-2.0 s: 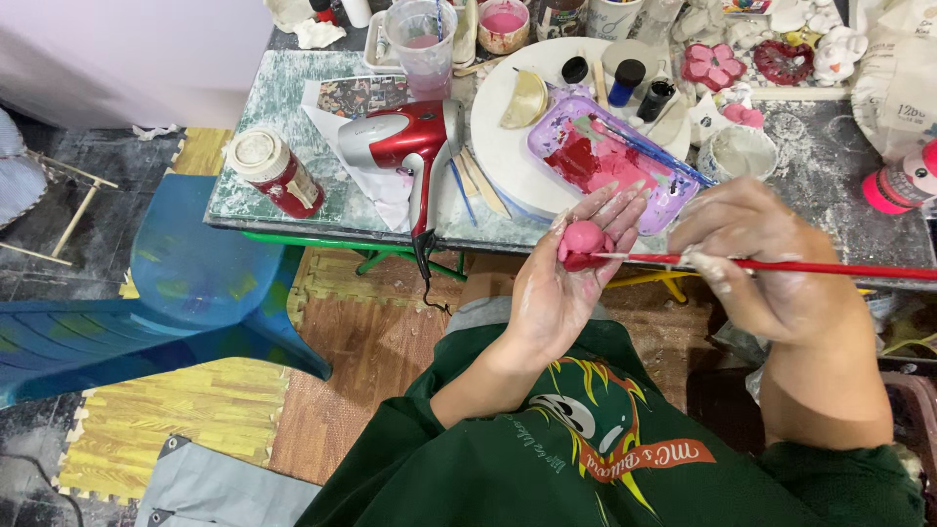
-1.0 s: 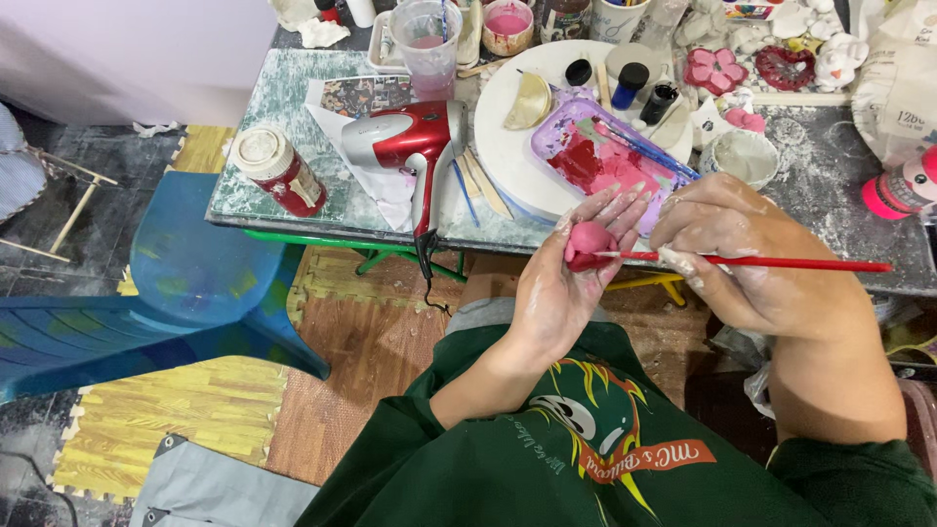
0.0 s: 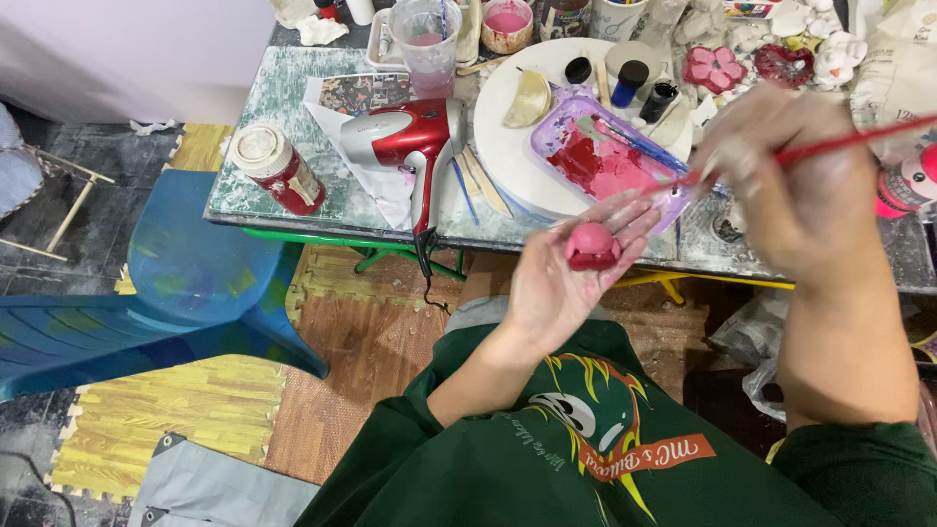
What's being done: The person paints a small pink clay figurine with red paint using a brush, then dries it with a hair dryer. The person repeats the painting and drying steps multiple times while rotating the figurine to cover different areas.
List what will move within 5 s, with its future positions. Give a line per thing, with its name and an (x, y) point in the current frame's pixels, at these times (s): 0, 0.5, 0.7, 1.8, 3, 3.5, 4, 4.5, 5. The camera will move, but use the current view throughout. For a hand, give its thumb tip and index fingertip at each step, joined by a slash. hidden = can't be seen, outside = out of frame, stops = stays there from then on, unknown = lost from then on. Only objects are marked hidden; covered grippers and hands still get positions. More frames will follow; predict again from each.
small pink clay figurine: (591, 246) (509, 202) (510, 198) (569, 210) (616, 246) stops
red-handled paintbrush: (798, 152) (707, 156) (689, 167) (793, 160) (783, 229) (788, 249) (799, 248) (809, 243) (785, 272)
purple paint palette tray: (611, 162) (610, 165) (609, 164) (630, 165) stops
left hand: (566, 218)/(629, 195) (487, 187)/(511, 155) (489, 181)/(519, 151) (539, 180)/(603, 164) (595, 209)/(661, 215) (592, 215)/(650, 211) stops
right hand: (739, 149)/(745, 157) (673, 156)/(679, 161) (652, 169)/(659, 172) (750, 145)/(751, 157) (727, 240)/(738, 221) (719, 250)/(744, 229) (727, 253)/(745, 237) (731, 252)/(754, 227) (714, 274)/(733, 260)

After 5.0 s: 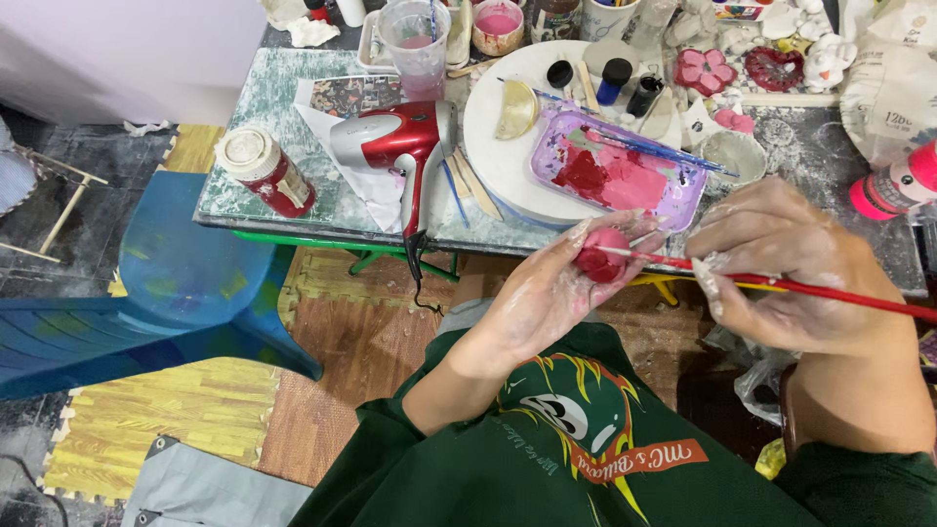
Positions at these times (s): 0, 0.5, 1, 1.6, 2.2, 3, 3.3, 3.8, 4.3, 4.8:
small pink clay figurine: (602, 255) (597, 251) (600, 251) (598, 255) (596, 252) (596, 253) (595, 254) (585, 233) (588, 244) (547, 228)
red-handled paintbrush: (769, 281) (769, 284) (771, 282) (775, 260) (774, 267) (776, 264) (775, 268) (774, 284) (782, 305) (769, 200)
left hand: (579, 224)/(634, 215) (572, 226)/(625, 210) (576, 229)/(620, 209) (576, 232)/(626, 212) (574, 228)/(624, 208) (573, 231)/(621, 208) (571, 236)/(621, 209) (575, 245)/(596, 183) (591, 272)/(598, 203) (572, 267)/(548, 187)
right hand: (700, 282)/(718, 269) (699, 292)/(712, 261) (705, 287)/(701, 270) (708, 267)/(723, 246) (708, 275)/(719, 263) (712, 269)/(729, 248) (707, 283)/(737, 250) (742, 263)/(788, 261) (755, 282)/(787, 277) (737, 185)/(755, 195)

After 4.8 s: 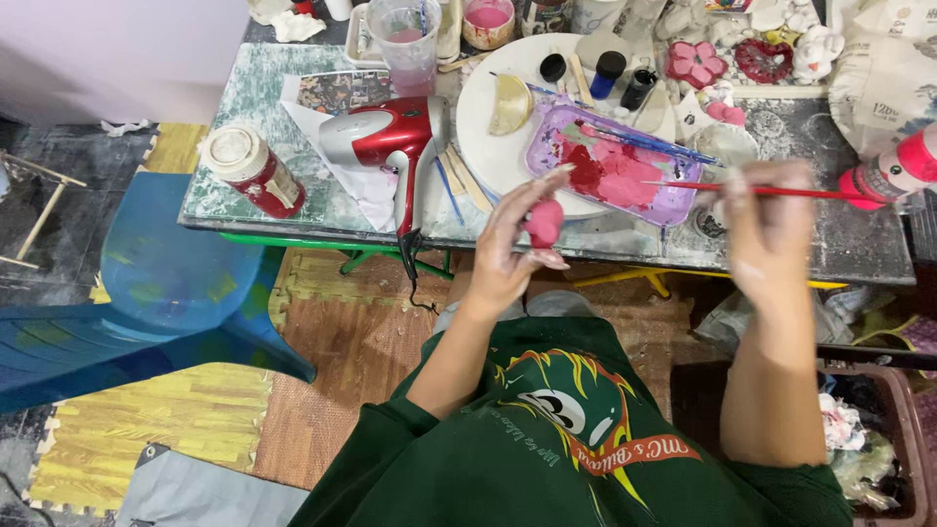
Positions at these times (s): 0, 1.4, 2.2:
small pink clay figurine: (543, 222) (530, 203) (548, 220)
red-handled paintbrush: (761, 190) (678, 196) (698, 276)
purple paint palette tray: (612, 164) (589, 175) (597, 173)
left hand: (569, 260)/(543, 181) (544, 223)/(527, 168) (567, 259)/(548, 181)
right hand: (730, 175)/(747, 185) (646, 199)/(646, 197) (673, 261)/(685, 262)

